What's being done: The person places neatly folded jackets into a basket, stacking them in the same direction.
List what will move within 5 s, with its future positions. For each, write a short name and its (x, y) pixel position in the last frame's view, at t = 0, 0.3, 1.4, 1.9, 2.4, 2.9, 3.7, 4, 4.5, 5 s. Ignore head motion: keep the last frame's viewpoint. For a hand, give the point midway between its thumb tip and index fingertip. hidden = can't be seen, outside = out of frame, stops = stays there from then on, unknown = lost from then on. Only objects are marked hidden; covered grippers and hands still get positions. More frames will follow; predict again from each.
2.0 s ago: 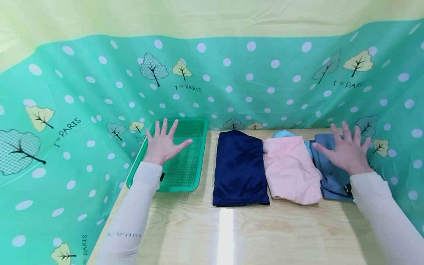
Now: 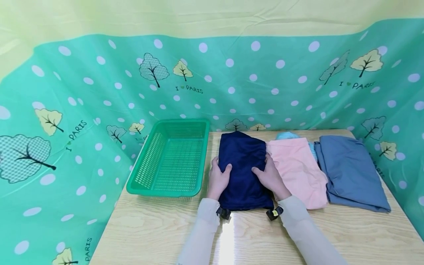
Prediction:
folded navy jacket: (244, 172) (242, 172) (239, 179) (240, 181) (240, 182) (243, 177) (230, 167) (222, 161) (208, 156) (191, 152)
left hand: (221, 161) (219, 160) (219, 167) (225, 169) (225, 169) (226, 164) (212, 152) (204, 147) (189, 141) (172, 137)
right hand: (259, 160) (257, 161) (246, 168) (245, 166) (248, 165) (253, 157) (241, 149) (234, 145) (220, 140) (203, 138)

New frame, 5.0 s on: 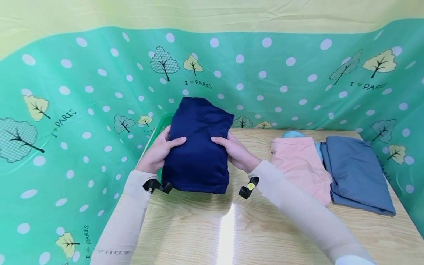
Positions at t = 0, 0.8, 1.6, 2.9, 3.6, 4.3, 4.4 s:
folded navy jacket: (198, 146) (182, 151) (177, 151) (181, 154) stops
left hand: (180, 130) (164, 132) (162, 134) (164, 142) (172, 146) (180, 134) (183, 130)
right hand: (211, 132) (192, 136) (187, 138) (190, 144) (184, 149) (217, 135) (232, 131)

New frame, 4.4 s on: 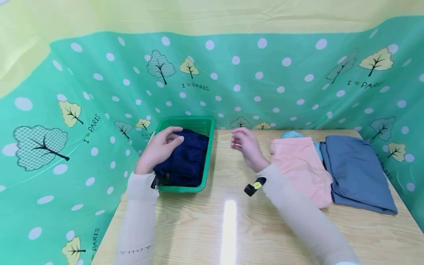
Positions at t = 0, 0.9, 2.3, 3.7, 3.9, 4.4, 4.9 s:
folded pink and light blue jacket: (300, 169) (300, 169) (282, 172) (270, 177) (270, 177) (268, 177) (265, 176)
left hand: (180, 133) (249, 165) (265, 167) (262, 171) (261, 171) (258, 169) (253, 166)
right hand: (230, 133) (320, 160) (305, 165) (288, 166) (286, 167) (282, 163) (277, 166)

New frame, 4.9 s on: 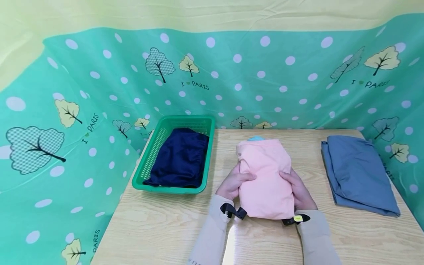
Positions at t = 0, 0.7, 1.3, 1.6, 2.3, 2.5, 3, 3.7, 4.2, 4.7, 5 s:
folded pink and light blue jacket: (266, 177) (259, 176) (249, 170) (242, 167) (225, 159) (218, 158) (203, 158) (182, 151) (178, 151) stops
left hand: (253, 167) (243, 162) (233, 158) (226, 155) (208, 147) (200, 145) (186, 145) (166, 138) (160, 138) (161, 145) (168, 153)
right hand: (278, 167) (272, 164) (262, 157) (255, 153) (237, 147) (231, 145) (215, 143) (194, 139) (194, 138) (189, 143) (180, 158)

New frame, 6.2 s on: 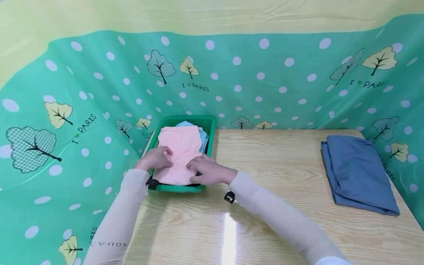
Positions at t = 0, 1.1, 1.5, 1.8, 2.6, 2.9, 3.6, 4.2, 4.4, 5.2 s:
folded slate blue jacket: (358, 174) (358, 174) (358, 174) (358, 174) (358, 174) (358, 174) (358, 174) (351, 171) (350, 171) (330, 178)
left hand: (169, 160) (185, 145) (192, 154) (203, 161) (250, 170) (268, 175) (303, 183) (315, 172) (317, 171) (310, 170)
right hand: (186, 174) (261, 178) (274, 180) (280, 179) (300, 176) (324, 172) (376, 163) (377, 165) (373, 167) (349, 172)

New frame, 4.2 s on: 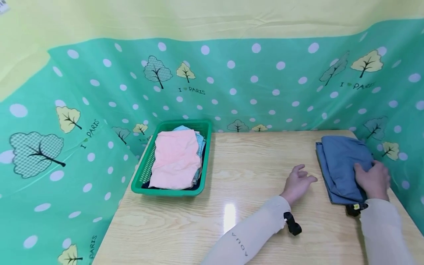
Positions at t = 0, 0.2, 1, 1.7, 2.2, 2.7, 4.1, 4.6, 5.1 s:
folded slate blue jacket: (346, 170) (345, 170) (326, 177) (313, 178) (306, 175) (296, 172) (255, 163) (232, 161) (211, 158)
left hand: (311, 172) (313, 171) (306, 170) (303, 170) (299, 168) (285, 161) (240, 158) (216, 155) (194, 151)
right hand: (370, 164) (366, 166) (343, 171) (327, 171) (320, 169) (311, 166) (270, 156) (248, 156) (228, 156)

